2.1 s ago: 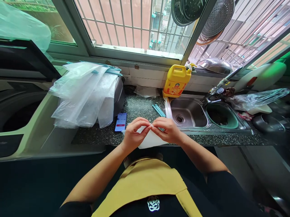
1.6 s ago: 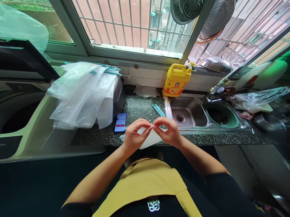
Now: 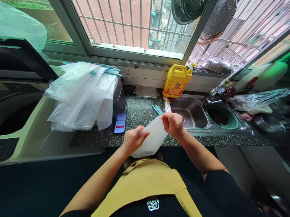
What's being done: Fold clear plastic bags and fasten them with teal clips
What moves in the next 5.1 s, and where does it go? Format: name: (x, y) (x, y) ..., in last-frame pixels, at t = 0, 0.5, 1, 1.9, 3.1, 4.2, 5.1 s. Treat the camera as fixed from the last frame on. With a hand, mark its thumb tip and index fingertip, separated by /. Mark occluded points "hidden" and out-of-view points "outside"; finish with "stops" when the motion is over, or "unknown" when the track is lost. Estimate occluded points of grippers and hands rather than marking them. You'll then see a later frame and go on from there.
clear plastic bag: (152, 137) (151, 140) (149, 137) (145, 136) (148, 126) (147, 138) (149, 129)
left hand: (149, 131)/(146, 129) (143, 126)/(145, 129) (137, 123)/(138, 125) (127, 132)/(129, 131) (129, 135)/(134, 131) (143, 127)/(141, 124) (142, 127)/(140, 122)
right hand: (159, 117)/(158, 119) (160, 127)/(165, 129) (159, 128)/(158, 125) (157, 145)/(159, 149) (165, 112)/(170, 118) (156, 130)/(155, 127) (153, 131)/(152, 131)

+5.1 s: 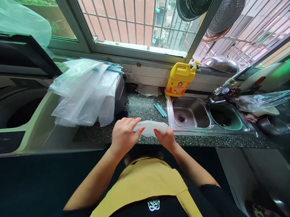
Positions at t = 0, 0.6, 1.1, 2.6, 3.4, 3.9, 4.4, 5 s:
clear plastic bag: (150, 128) (145, 135) (148, 135) (153, 137) (148, 132) (150, 135) (151, 129) (152, 129)
left hand: (143, 125)/(141, 120) (143, 125)/(142, 126) (133, 121)/(132, 121) (127, 118)/(122, 117) (150, 134)/(149, 140) (148, 133)/(148, 138) (150, 133)/(150, 135) (149, 132)/(149, 134)
right hand: (154, 129)/(153, 129) (147, 145)/(143, 140) (155, 136)/(152, 136) (159, 141)/(157, 141) (151, 138)/(150, 139) (154, 134)/(153, 136) (153, 134)/(151, 134) (150, 131)/(154, 134)

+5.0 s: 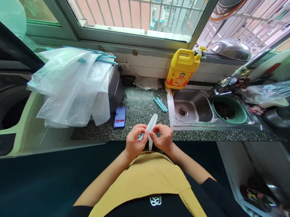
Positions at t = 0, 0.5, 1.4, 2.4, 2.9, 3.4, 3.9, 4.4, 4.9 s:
clear plastic bag: (151, 128) (151, 127) (148, 135) (146, 133) (151, 128) (154, 127) (154, 131) (157, 132) (152, 139)
left hand: (147, 132)/(148, 134) (148, 131)/(149, 132) (145, 129)/(147, 129) (138, 127)/(139, 123) (147, 126)/(147, 124) (150, 124)/(151, 125) (151, 125)/(151, 126) (154, 130)/(155, 130) (153, 129)/(152, 130)
right hand: (149, 131)/(153, 133) (149, 131)/(150, 135) (154, 131)/(152, 130) (161, 127)/(162, 131) (163, 126)/(165, 131) (164, 128)/(167, 131) (167, 134)/(168, 136) (160, 130)/(161, 130) (159, 130)/(161, 133)

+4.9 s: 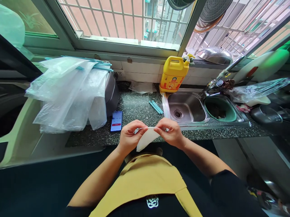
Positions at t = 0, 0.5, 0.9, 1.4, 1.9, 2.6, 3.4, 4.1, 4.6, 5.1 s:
clear plastic bag: (148, 137) (147, 137) (146, 135) (147, 136) (142, 128) (142, 133) (145, 134) (144, 127) stops
left hand: (148, 128)/(147, 130) (142, 126)/(141, 129) (142, 122)/(141, 119) (145, 114)/(144, 119) (140, 110)/(139, 114) (141, 123)/(139, 126) (145, 135)/(139, 139) (137, 138)/(137, 139) (138, 140)/(139, 135) (139, 145)/(137, 145)
right hand: (153, 129)/(155, 132) (158, 126)/(158, 131) (153, 127)/(155, 132) (150, 132)/(151, 135) (154, 139)/(153, 143) (148, 126)/(149, 125) (148, 117)/(151, 121) (150, 108)/(152, 113) stops

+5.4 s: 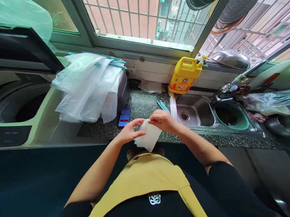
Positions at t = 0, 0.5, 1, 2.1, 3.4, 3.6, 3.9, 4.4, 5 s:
clear plastic bag: (149, 134) (144, 136) (140, 129) (141, 130) (143, 137) (147, 139) (150, 139) (147, 131) (150, 135)
teal sealing clip: (161, 106) (161, 106) (161, 106) (161, 106) (156, 109) (155, 110) (157, 112) (160, 112) (160, 113)
left hand: (145, 133)/(144, 124) (144, 123)/(142, 124) (138, 115)/(137, 117) (137, 125)/(142, 125) (141, 131)/(146, 131) (143, 134)/(149, 137) (146, 136)/(153, 139) (140, 131)/(147, 132) (145, 138)/(150, 142)
right hand: (147, 121)/(150, 125) (146, 138)/(147, 140) (142, 144)/(143, 145) (156, 116)/(155, 117) (153, 123)/(150, 122) (154, 125)/(156, 130) (158, 124)/(159, 130) (153, 134)/(153, 135) (155, 128)/(157, 133)

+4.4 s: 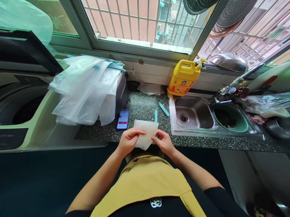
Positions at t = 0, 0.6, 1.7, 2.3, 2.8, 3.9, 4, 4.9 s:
clear plastic bag: (145, 134) (148, 138) (146, 141) (141, 140) (143, 141) (141, 140) (141, 140) (147, 141)
teal sealing clip: (156, 117) (153, 117) (152, 109) (150, 136) (149, 138) (171, 137) (171, 137) (162, 131)
left hand: (138, 134)/(145, 135) (143, 141)/(148, 145) (141, 139)/(148, 139) (140, 132)/(139, 140) (139, 132)/(138, 142) (135, 130)/(136, 140) (134, 131)/(137, 140) (146, 140)/(144, 147)
right hand: (152, 137)/(152, 137) (153, 131)/(156, 136) (156, 127)/(152, 128) (160, 139)/(156, 135) (162, 141)/(157, 136) (167, 138)/(167, 141) (168, 137)/(168, 139) (157, 130)/(157, 134)

